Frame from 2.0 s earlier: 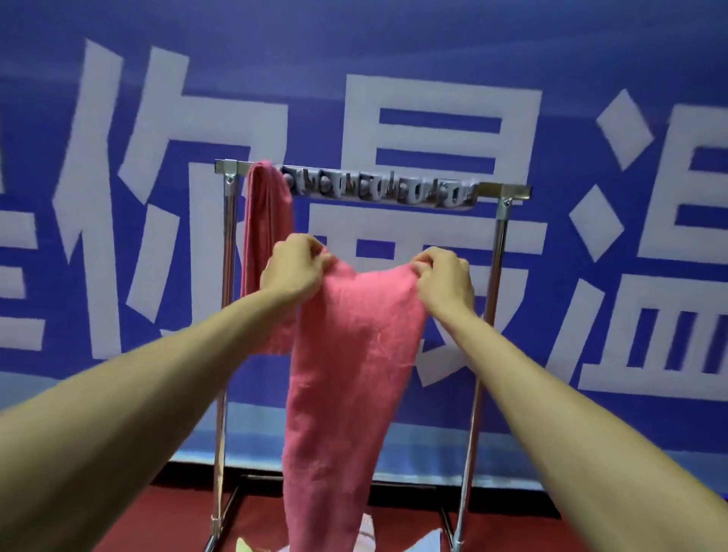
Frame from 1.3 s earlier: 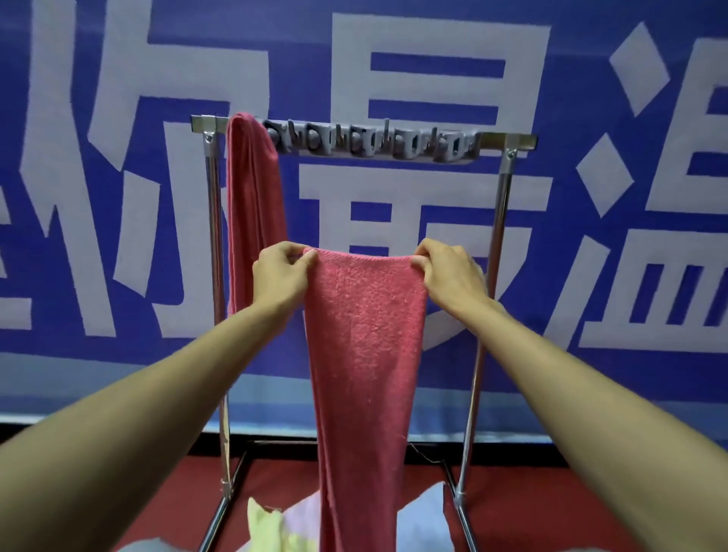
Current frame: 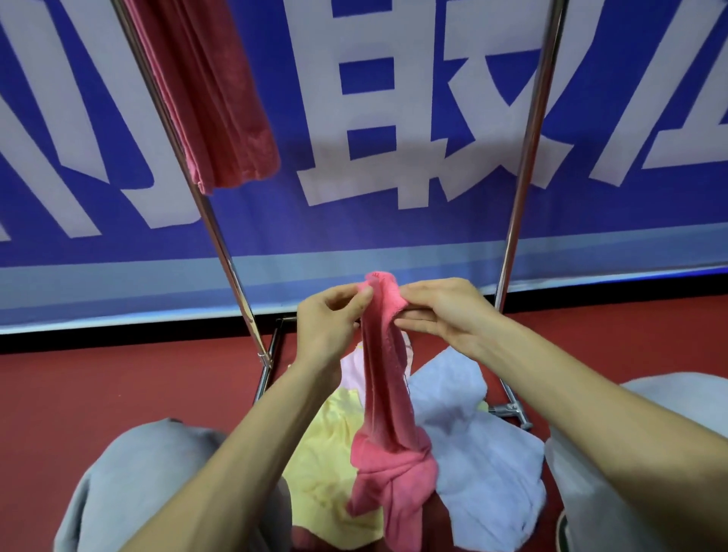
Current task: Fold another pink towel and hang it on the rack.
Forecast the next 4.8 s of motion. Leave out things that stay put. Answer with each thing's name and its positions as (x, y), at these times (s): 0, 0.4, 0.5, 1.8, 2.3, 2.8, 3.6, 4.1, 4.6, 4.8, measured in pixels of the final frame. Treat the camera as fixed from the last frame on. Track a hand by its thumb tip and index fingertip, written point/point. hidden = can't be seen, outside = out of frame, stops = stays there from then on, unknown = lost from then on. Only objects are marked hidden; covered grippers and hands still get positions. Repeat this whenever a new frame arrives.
pink towel: (388, 404) (394, 411) (396, 410) (395, 399) (395, 229) (410, 133) (412, 307) (421, 368) (430, 381) (428, 389)
left hand: (372, 290)/(377, 290) (382, 309)/(392, 292) (383, 316)/(398, 296) (394, 255)/(403, 250) outside outside (346, 160)/(349, 166) (352, 243)/(373, 254) (407, 303)/(408, 313) (398, 287)/(406, 292)
right hand: (397, 294)/(391, 299) (395, 291)/(391, 306) (395, 287)/(393, 307) (414, 270)/(402, 275) outside outside (416, 224)/(411, 217) (409, 277)/(412, 268) (442, 252)/(435, 254) (445, 250)/(426, 275)

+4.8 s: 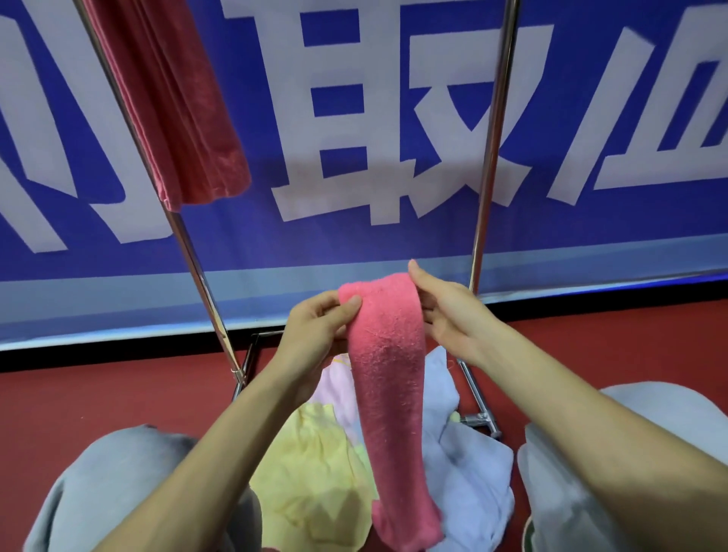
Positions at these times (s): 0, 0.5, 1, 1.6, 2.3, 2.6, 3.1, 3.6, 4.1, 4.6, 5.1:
pink towel: (389, 398) (352, 393) (380, 392) (387, 392) (337, 384) (376, 359) (364, 390) (334, 373) (354, 385) (345, 330) (289, 88)
left hand: (360, 300)/(369, 305) (297, 276)/(307, 281) (334, 284)/(342, 302) (366, 309)/(374, 303) (306, 294)/(307, 292) (351, 325)/(354, 313) (351, 313)/(363, 293) (298, 302)/(295, 298) (325, 306)/(331, 313) (361, 228)/(365, 236) (267, 19)/(274, 46)
right hand: (404, 265)/(388, 288) (354, 333)/(349, 333) (374, 291)/(372, 292) (405, 268)/(393, 280) (355, 317)/(351, 305) (368, 281)/(367, 270) (396, 271)/(377, 278) (346, 310)/(336, 325) (358, 331)/(354, 320) (363, 223)/(349, 233) outside

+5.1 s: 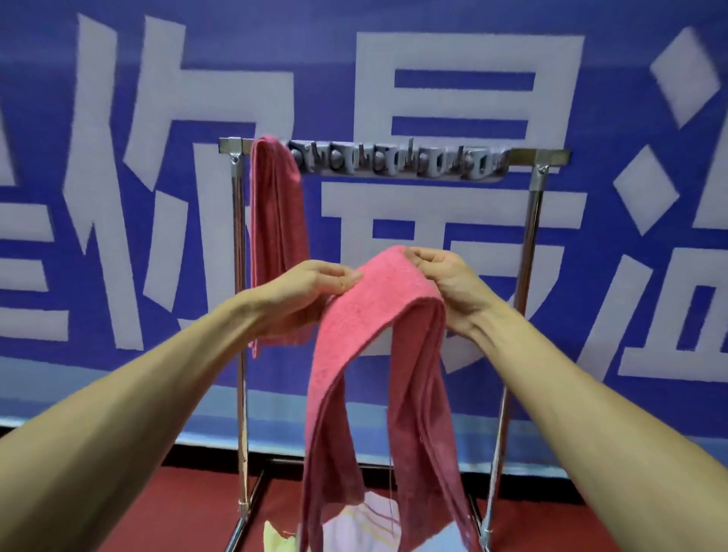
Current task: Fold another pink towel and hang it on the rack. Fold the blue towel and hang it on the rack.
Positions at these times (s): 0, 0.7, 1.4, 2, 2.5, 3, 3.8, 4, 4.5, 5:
pink towel: (370, 319) (340, 225) (304, 261) (299, 300) stops
light blue towel: (446, 541) (446, 541) (446, 541) (446, 541) (446, 541) outside outside outside (403, 545) outside
left hand: (366, 285)/(366, 296) (301, 118)/(304, 119) (296, 149)/(305, 157) (371, 318)/(387, 308) (412, 515)/(423, 511) outside outside outside (393, 518)/(397, 510) (374, 517)/(359, 508)
right hand: (398, 254)/(382, 260) (330, 138)/(338, 147) (333, 176)/(339, 180) (400, 309)/(406, 315) (462, 499)/(462, 506) outside outside outside (419, 488)/(409, 474) (408, 481)/(419, 485)

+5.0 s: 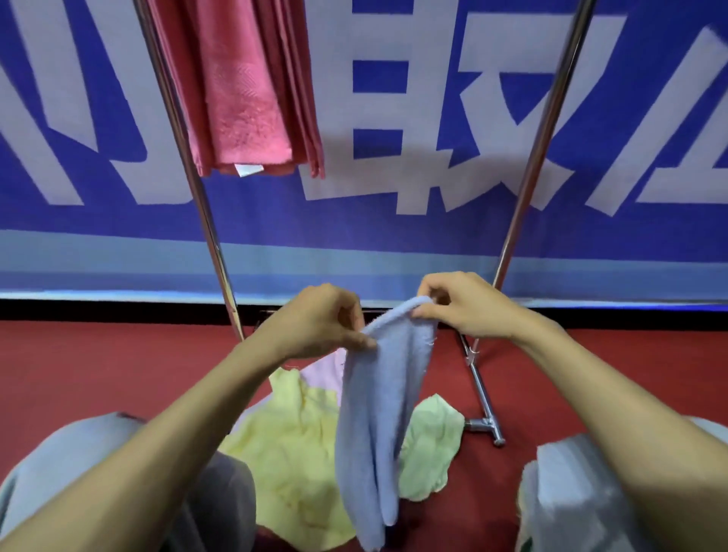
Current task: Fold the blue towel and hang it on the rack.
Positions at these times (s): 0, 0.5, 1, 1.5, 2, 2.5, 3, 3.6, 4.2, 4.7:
light blue towel: (381, 410) (388, 458) (410, 401) (432, 409) (384, 418) (418, 436) (372, 414) (268, 418) (350, 426) (356, 431)
left hand: (372, 344)/(354, 336) (384, 304)/(385, 322) (371, 304)/(373, 291) (350, 269)/(356, 278) (376, 295)/(377, 267) (399, 294)/(385, 301) (323, 251)/(345, 266) (265, 261)/(269, 255) (334, 271)/(342, 276) (344, 276)/(349, 277)
right hand: (409, 308)/(422, 312) (400, 332)/(419, 327) (415, 274)/(409, 277) (424, 336)/(439, 325) (394, 280)/(402, 304) (382, 282)/(405, 309) (394, 321)/(413, 327) (404, 337)/(397, 322) (392, 316)/(396, 317) (388, 304)/(404, 304)

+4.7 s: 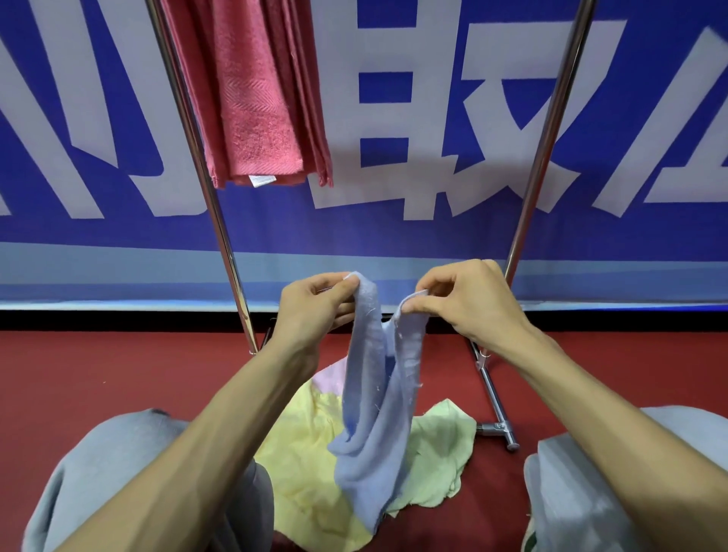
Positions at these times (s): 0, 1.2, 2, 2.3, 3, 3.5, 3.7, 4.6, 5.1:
light blue towel: (379, 404) (374, 408) (355, 390) (360, 391) (358, 389) (336, 380) (348, 378) (422, 122) (393, 224)
left hand: (356, 278)/(361, 279) (383, 291)/(387, 298) (346, 270)/(354, 274) (349, 270)/(358, 274) (333, 264)/(339, 273) (299, 254)/(308, 255) (292, 249)/(299, 247) outside outside
right hand: (399, 305)/(415, 304) (383, 352)/(377, 329) (376, 320)/(374, 288) (363, 324)/(368, 306) (362, 327)/(384, 331) (398, 335)/(396, 316) (405, 303)/(405, 311) outside outside

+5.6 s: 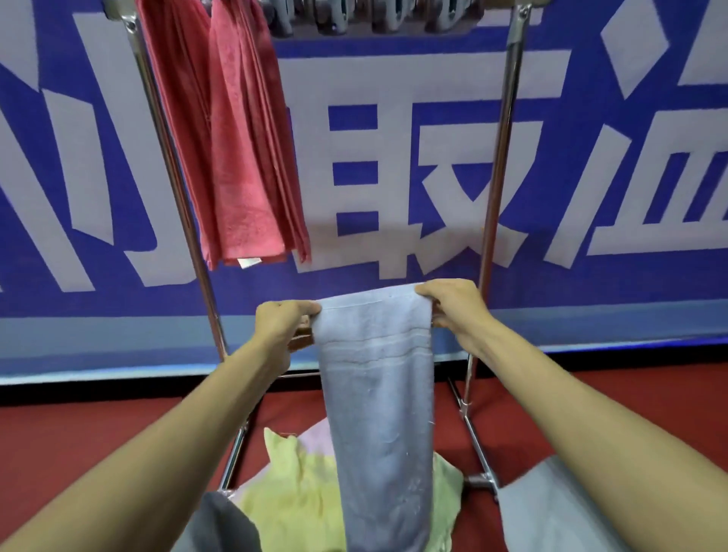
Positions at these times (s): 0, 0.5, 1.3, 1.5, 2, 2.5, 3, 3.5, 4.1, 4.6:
light blue towel: (381, 415) (367, 451) (372, 488) (379, 487) (379, 487) (381, 477) (381, 473) (351, 288) (357, 188) (389, 230)
left hand: (320, 310)/(320, 309) (322, 342)/(319, 343) (374, 387)/(366, 364) (362, 399)/(360, 356) (342, 368)/(342, 322) (371, 376)/(366, 376) (367, 351)/(361, 362) (338, 131)/(307, 153) outside outside
right hand: (417, 292)/(414, 296) (398, 337)/(393, 336) (378, 375)/(367, 379) (384, 366)/(377, 378) (385, 372)/(377, 372) (398, 364)/(388, 363) (401, 345)/(394, 336) (380, 124)/(377, 115) outside outside

